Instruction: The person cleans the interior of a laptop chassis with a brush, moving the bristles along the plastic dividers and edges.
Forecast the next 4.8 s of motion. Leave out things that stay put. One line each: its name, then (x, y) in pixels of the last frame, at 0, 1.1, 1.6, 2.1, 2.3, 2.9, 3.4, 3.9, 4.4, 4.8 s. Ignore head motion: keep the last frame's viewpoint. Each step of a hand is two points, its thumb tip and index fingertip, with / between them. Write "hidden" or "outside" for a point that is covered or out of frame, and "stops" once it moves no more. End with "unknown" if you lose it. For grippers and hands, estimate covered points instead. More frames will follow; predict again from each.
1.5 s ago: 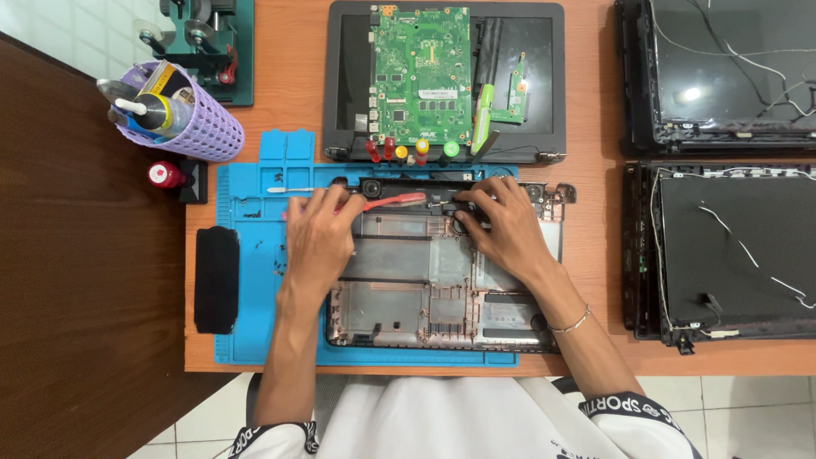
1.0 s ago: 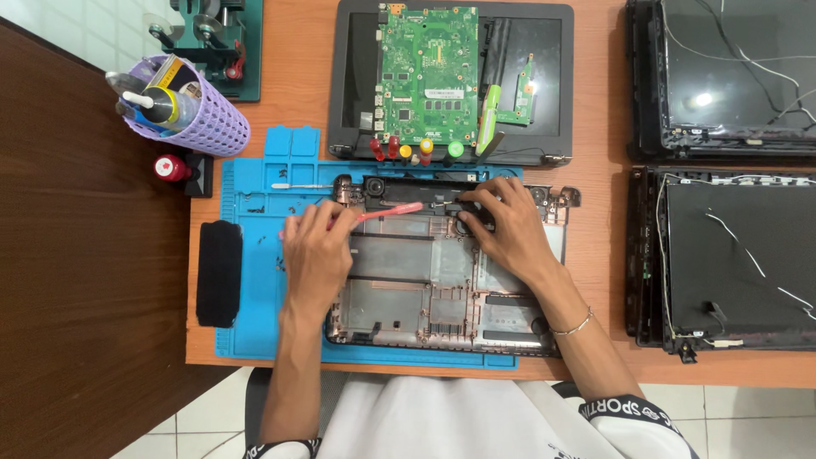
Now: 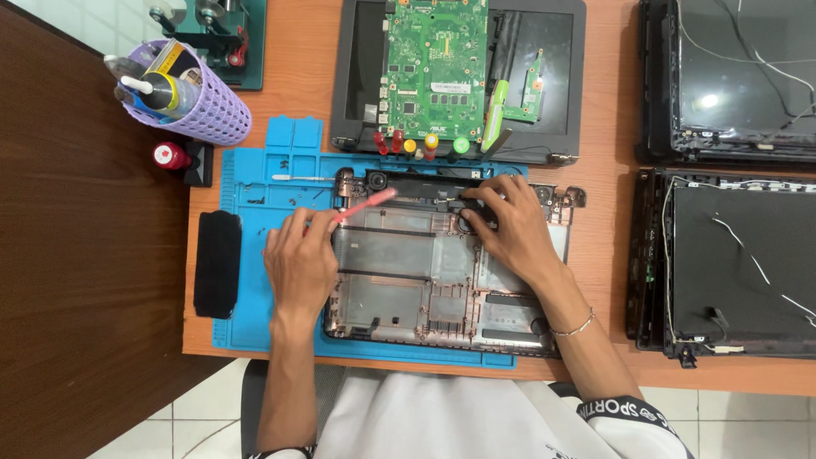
pink toothbrush: (349, 213) (366, 205) (379, 196) (385, 212) (375, 221) (385, 227) (386, 229) (381, 223) (391, 225) (380, 227)
left hand: (329, 226)/(335, 216) (339, 218)/(352, 205) (352, 204)/(366, 195) (369, 229)/(370, 225) (367, 237)/(361, 238) (389, 239)/(383, 243) (390, 243)/(385, 246) (384, 240)/(376, 243) (393, 243)/(386, 247) (381, 239)/(377, 242)
right hand: (466, 214)/(468, 194) (467, 214)/(468, 194) (466, 214)/(468, 194) (456, 213)/(456, 187) (449, 212)/(447, 187) (447, 212)/(446, 194) stops

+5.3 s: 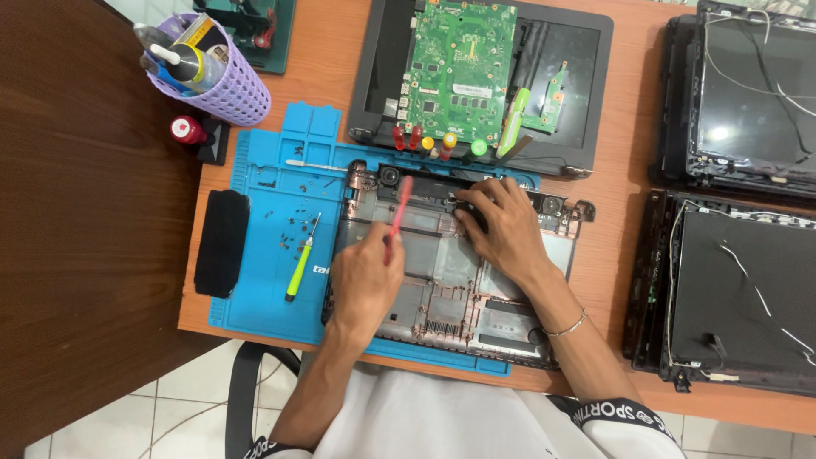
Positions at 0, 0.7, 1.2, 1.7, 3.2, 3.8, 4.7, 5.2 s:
pink toothbrush: (396, 223) (389, 225) (392, 223) (370, 213) (391, 244) (402, 246) (414, 240) (414, 235)
left hand: (398, 235)/(392, 239) (389, 240)/(384, 243) (391, 234)/(384, 241) (366, 232)/(360, 227) (378, 263)/(378, 252) (390, 261)/(390, 250) (402, 259)/(401, 249) (404, 254)/(401, 244)

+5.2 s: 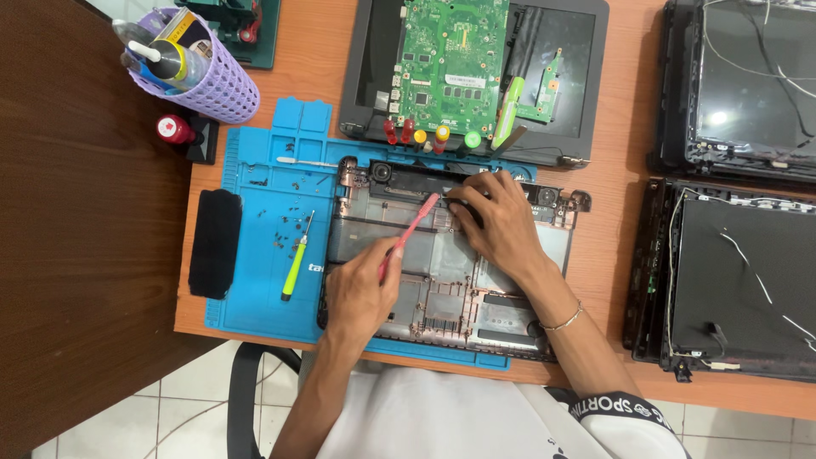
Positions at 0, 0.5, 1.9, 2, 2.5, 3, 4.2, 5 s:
pink toothbrush: (408, 232) (401, 229) (385, 183) (387, 179) (394, 180) (399, 174) (382, 174) (371, 175)
left hand: (398, 252)/(396, 241) (392, 250)/(390, 242) (354, 195)/(367, 182) (356, 186)/(372, 173) (358, 185)/(380, 171) (365, 177)/(384, 162) (352, 178)/(366, 167) (340, 184)/(355, 171)

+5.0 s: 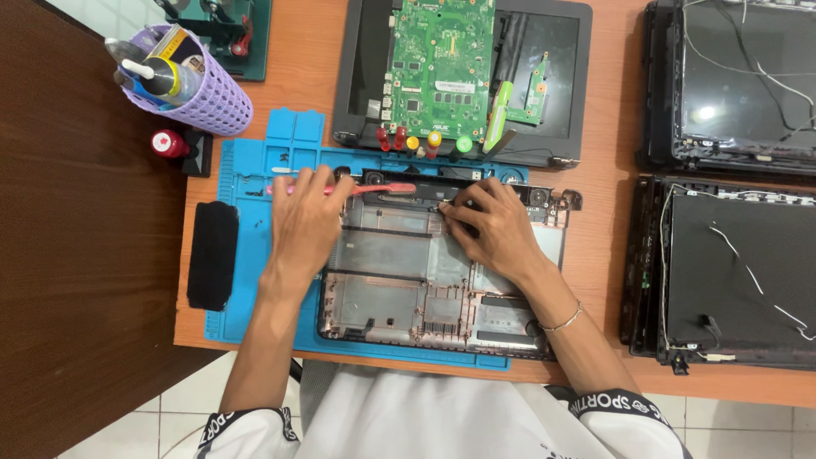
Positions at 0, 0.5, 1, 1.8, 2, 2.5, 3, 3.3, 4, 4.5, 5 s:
pink toothbrush: (363, 189) (371, 202) (370, 207) (361, 209) (352, 206) (356, 210) (335, 210) (356, 213) (353, 218) (340, 216) (332, 207)
left hand: (333, 199)/(348, 185) (337, 216)/(358, 196) (345, 215)/(358, 203) (338, 216)/(347, 206) (328, 213)/(338, 201) (331, 217)/(341, 206) (314, 220)/(316, 215) (340, 228)/(340, 220) (340, 233)/(337, 229) (324, 232)/(323, 228) (317, 222)/(317, 219)

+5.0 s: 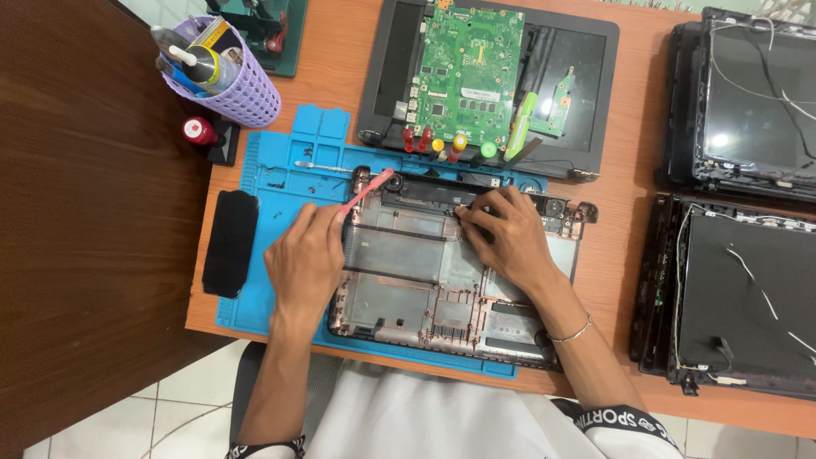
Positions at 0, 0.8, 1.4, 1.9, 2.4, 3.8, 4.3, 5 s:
right hand: (465, 224)/(462, 215) (458, 225)/(458, 212) (419, 224)/(418, 210) stops

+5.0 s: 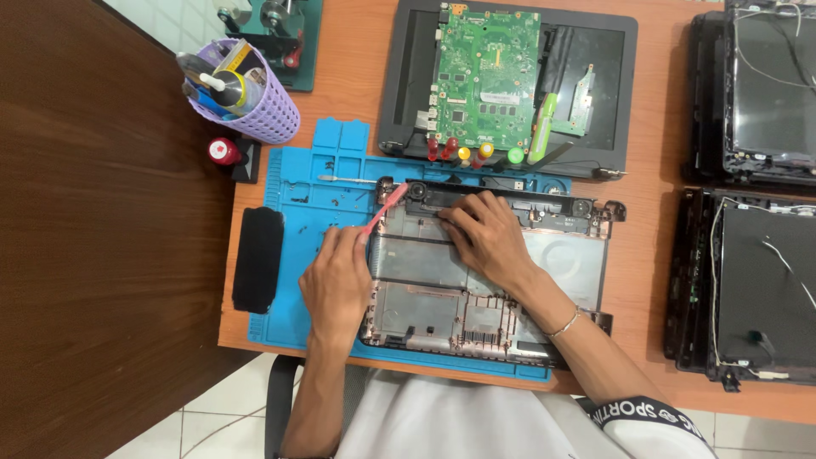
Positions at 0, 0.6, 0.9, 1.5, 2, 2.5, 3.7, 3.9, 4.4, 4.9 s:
pink toothbrush: (375, 221) (379, 231) (379, 230) (382, 237) (380, 239) (389, 244) (372, 243) (376, 234) stops
left hand: (360, 237)/(360, 235) (365, 247)/(364, 245) (365, 247)/(364, 243) (368, 251)/(368, 250) (363, 256)/(362, 252) (373, 263)/(372, 254) (361, 259)/(358, 258) (364, 249)/(363, 247) stops

